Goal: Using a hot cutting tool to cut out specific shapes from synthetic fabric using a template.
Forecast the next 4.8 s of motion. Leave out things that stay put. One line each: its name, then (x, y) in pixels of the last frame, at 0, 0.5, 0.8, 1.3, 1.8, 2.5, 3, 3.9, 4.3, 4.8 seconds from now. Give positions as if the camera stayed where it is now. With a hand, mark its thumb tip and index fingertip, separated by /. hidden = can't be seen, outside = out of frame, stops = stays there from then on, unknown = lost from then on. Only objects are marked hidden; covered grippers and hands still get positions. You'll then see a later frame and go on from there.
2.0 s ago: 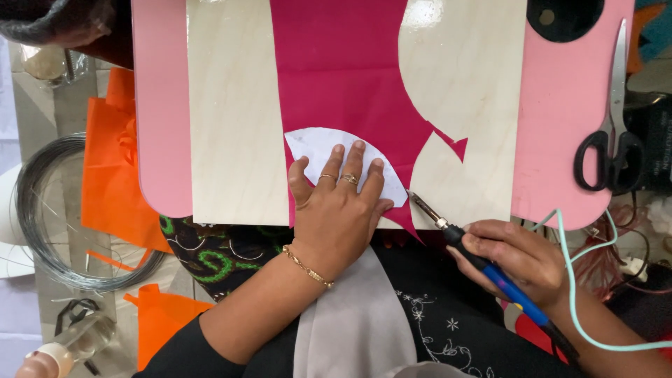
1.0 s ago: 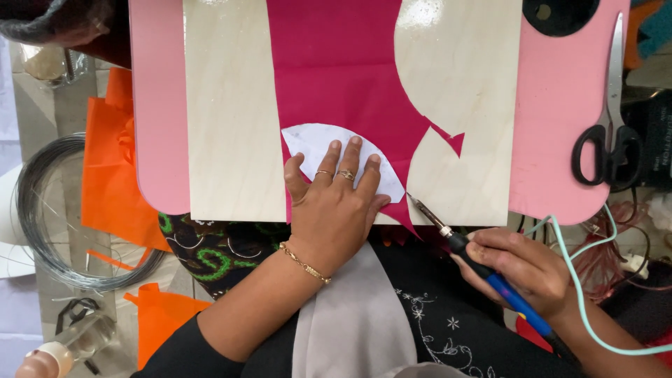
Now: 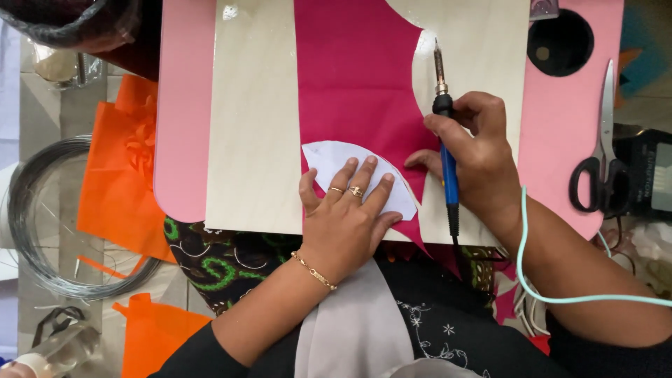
blue and black soldering iron: (446, 142) (462, 124) (460, 168) (471, 154) (480, 97) (459, 234) (408, 213) (401, 203) stops
white paper petal template: (359, 180) (360, 180) (363, 181) (369, 187) (345, 177) (309, 185) (297, 187) stops
large magenta fabric sheet: (358, 80) (359, 71) (360, 73) (360, 73) (367, 52) (361, 57) stops
curved magenta fabric offcut: hidden (407, 228) (409, 230) (405, 228) (359, 217) (329, 233) (317, 240) stops
left hand: (399, 213)/(388, 178) (395, 213)/(388, 179) (369, 194)/(388, 177) (371, 201)/(381, 176) (353, 188)/(333, 154) (328, 193)/(325, 171) (311, 190)/(325, 160) stops
right hand: (406, 153)/(429, 118) (419, 138)/(446, 102) (428, 155)/(440, 140) (436, 144)/(452, 124) (453, 87)/(469, 68) (422, 216)/(426, 204) (379, 202)/(379, 188) (371, 191)/(370, 180) stops

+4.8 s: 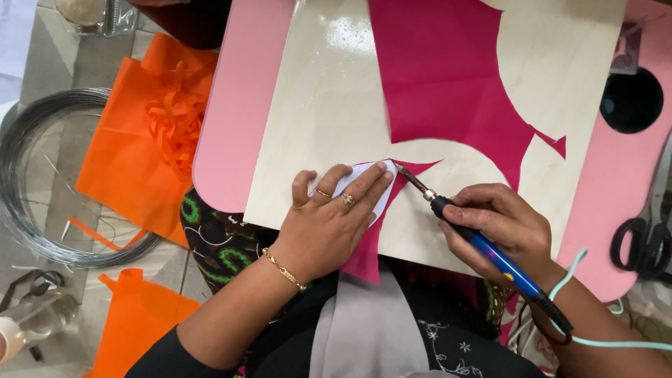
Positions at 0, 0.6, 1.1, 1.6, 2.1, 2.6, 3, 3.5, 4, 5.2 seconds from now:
blue and black soldering iron: (474, 238) (480, 244) (486, 252) (492, 262) (486, 227) (435, 186) (475, 212) (488, 262) (454, 231) (453, 235)
white paper petal template: (355, 194) (356, 194) (356, 194) (357, 195) (358, 198) (354, 199) (360, 210) (367, 214) stops
small triangular magenta fabric scrap: hidden hidden hidden hidden hidden (405, 170) (443, 199) (452, 200) stops
curved magenta fabric offcut: (366, 255) (366, 255) (366, 255) (366, 257) (367, 259) (364, 260) (393, 252) (416, 230) stops
left hand: (367, 202)/(390, 174) (366, 201)/(389, 174) (368, 201)/(390, 175) (367, 202)/(389, 176) (368, 204)/(391, 176) (368, 205)/(389, 177) (369, 213)/(375, 171) (381, 211)/(367, 160) stops
right hand: (443, 220)/(445, 209) (447, 225)/(450, 216) (454, 234)/(457, 225) (459, 244)/(464, 234) (464, 208)/(458, 203) (428, 171)/(412, 168) (469, 204)/(450, 201) (453, 243)/(466, 224) (422, 211)/(425, 196) (422, 217)/(426, 206)

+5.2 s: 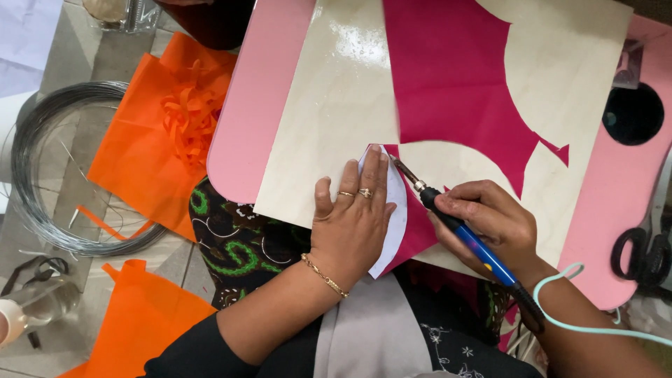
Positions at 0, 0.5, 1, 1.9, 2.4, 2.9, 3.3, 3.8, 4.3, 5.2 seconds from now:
blue and black soldering iron: (462, 231) (469, 243) (476, 255) (489, 259) (483, 251) (485, 256) (486, 261) (489, 275) (482, 285) (502, 289)
white paper petal template: (378, 211) (378, 210) (378, 210) (390, 204) (390, 203) (390, 202) (390, 202) (391, 203) (390, 203) (394, 196)
curved magenta fabric offcut: (419, 229) (420, 229) (421, 228) (431, 217) (430, 216) (431, 218) (431, 217) (434, 213) (437, 208) (447, 186)
left hand: (391, 205)/(383, 159) (390, 204)/(382, 160) (391, 204)/(382, 159) (405, 196)/(392, 150) (409, 201)/(392, 149) (409, 200)/(403, 153) (408, 200)/(405, 158) (408, 200)/(405, 158) (410, 200)/(405, 157) (413, 185)/(399, 145)
right hand: (431, 213)/(436, 202) (438, 226)/(442, 215) (444, 234)/(450, 227) (455, 237)/(467, 224) (451, 234)/(459, 219) (453, 238)/(462, 224) (454, 244)/(467, 228) (454, 255)/(467, 240) (449, 261)/(466, 248) (471, 261)/(491, 246)

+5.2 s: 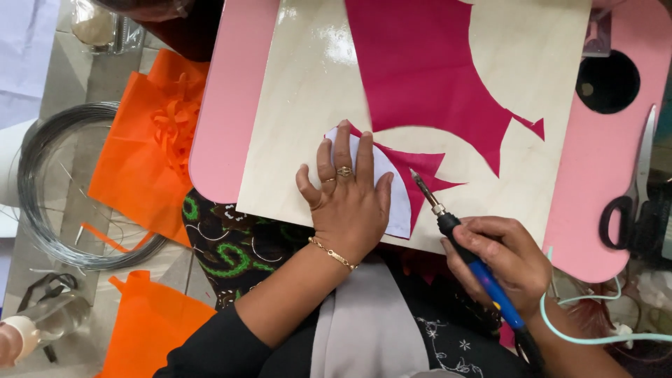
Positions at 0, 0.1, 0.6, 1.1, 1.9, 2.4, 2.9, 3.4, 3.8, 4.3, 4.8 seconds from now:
blue and black soldering iron: (475, 265) (477, 260) (469, 253) (466, 249) (470, 256) (473, 267) (472, 276) (474, 285) (474, 290) (476, 295) (478, 300)
left hand: (387, 171)/(368, 133) (388, 172)/(371, 130) (387, 194)/(392, 156) (386, 194)/(390, 156) (396, 200)/(391, 157) (397, 205)/(391, 159) (399, 207)/(394, 158) (405, 213)/(405, 161) (406, 212)/(404, 161) (410, 210)/(402, 160) (412, 206)/(400, 157)
right hand: (446, 240)/(460, 223) (446, 239)/(461, 220) (437, 234)/(449, 215) (434, 229)/(443, 213) (438, 237)/(449, 220) (441, 247)/(453, 231) (440, 255)/(454, 241) (443, 263)/(457, 249) (444, 269)/(458, 255) (447, 273)/(460, 260) (449, 277)/(463, 264)

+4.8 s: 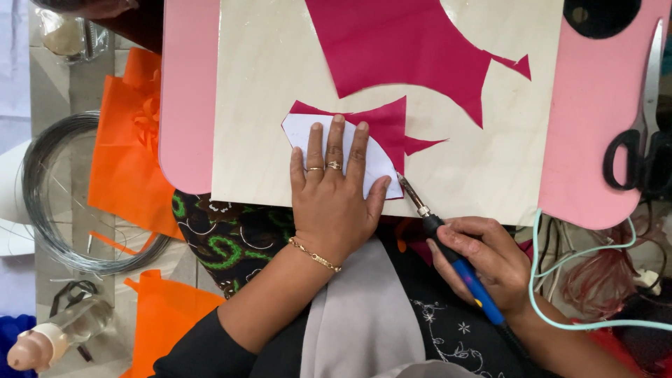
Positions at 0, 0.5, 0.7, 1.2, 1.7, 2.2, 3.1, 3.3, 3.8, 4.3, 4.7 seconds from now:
blue and black soldering iron: (460, 265) (464, 268) (467, 270) (470, 277) (475, 283) (500, 232) (414, 110) (429, 109) (397, 99) (384, 96) (368, 86)
white paper petal template: (342, 156) (342, 156) (343, 157) (344, 156) (344, 157) (334, 161) (320, 163) (319, 171) (320, 183) stops
curved magenta fabric offcut: (386, 121) (383, 118) (382, 118) (382, 117) (382, 117) (379, 130) (385, 134) (396, 137) (373, 153) (366, 151) (356, 148)
left hand: (387, 175)/(365, 124) (388, 172)/(361, 123) (388, 171)/(361, 123) (388, 171)/(361, 123) (388, 171)/(361, 124) (375, 182)/(351, 129) (353, 198)/(339, 136) (346, 214)/(343, 150) (337, 197)/(326, 142) (327, 201)/(326, 147) (323, 203)/(327, 147)
right hand: (430, 244)/(441, 229) (433, 249)/(446, 233) (437, 251)/(449, 237) (440, 257)/(452, 243) (446, 263)/(458, 249) (467, 212)/(484, 198) (368, 137)/(393, 100) (383, 137)/(406, 98) (348, 134)/(372, 86) (339, 139)/(362, 87) (324, 128)/(348, 77)

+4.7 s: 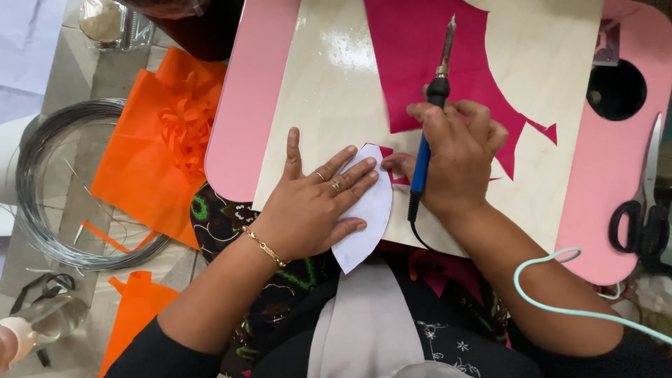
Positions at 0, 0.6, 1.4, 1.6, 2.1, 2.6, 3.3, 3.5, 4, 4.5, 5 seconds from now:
blue and black soldering iron: (430, 126) (438, 161) (433, 237) (431, 234) (429, 235) (431, 242) (435, 254) (436, 257) (438, 265) (444, 277) (493, 231)
curved magenta fabric offcut: (402, 178) (412, 191) (440, 187) (440, 187) (440, 187) (440, 187) (440, 187) (440, 187) (440, 187) (446, 213) (442, 192)
left hand: (366, 225)/(379, 174) (371, 203)/(378, 171) (374, 197)/(383, 158) stops
right hand: (380, 156)/(413, 115) (404, 171)/(416, 139) (411, 218)/(425, 214) (408, 215)/(421, 212) (406, 216)/(418, 213) (408, 221)/(420, 218) (413, 236)/(425, 230) (414, 240)/(426, 235) (415, 248)/(428, 243) (421, 258)/(433, 256) (459, 230)/(472, 219)

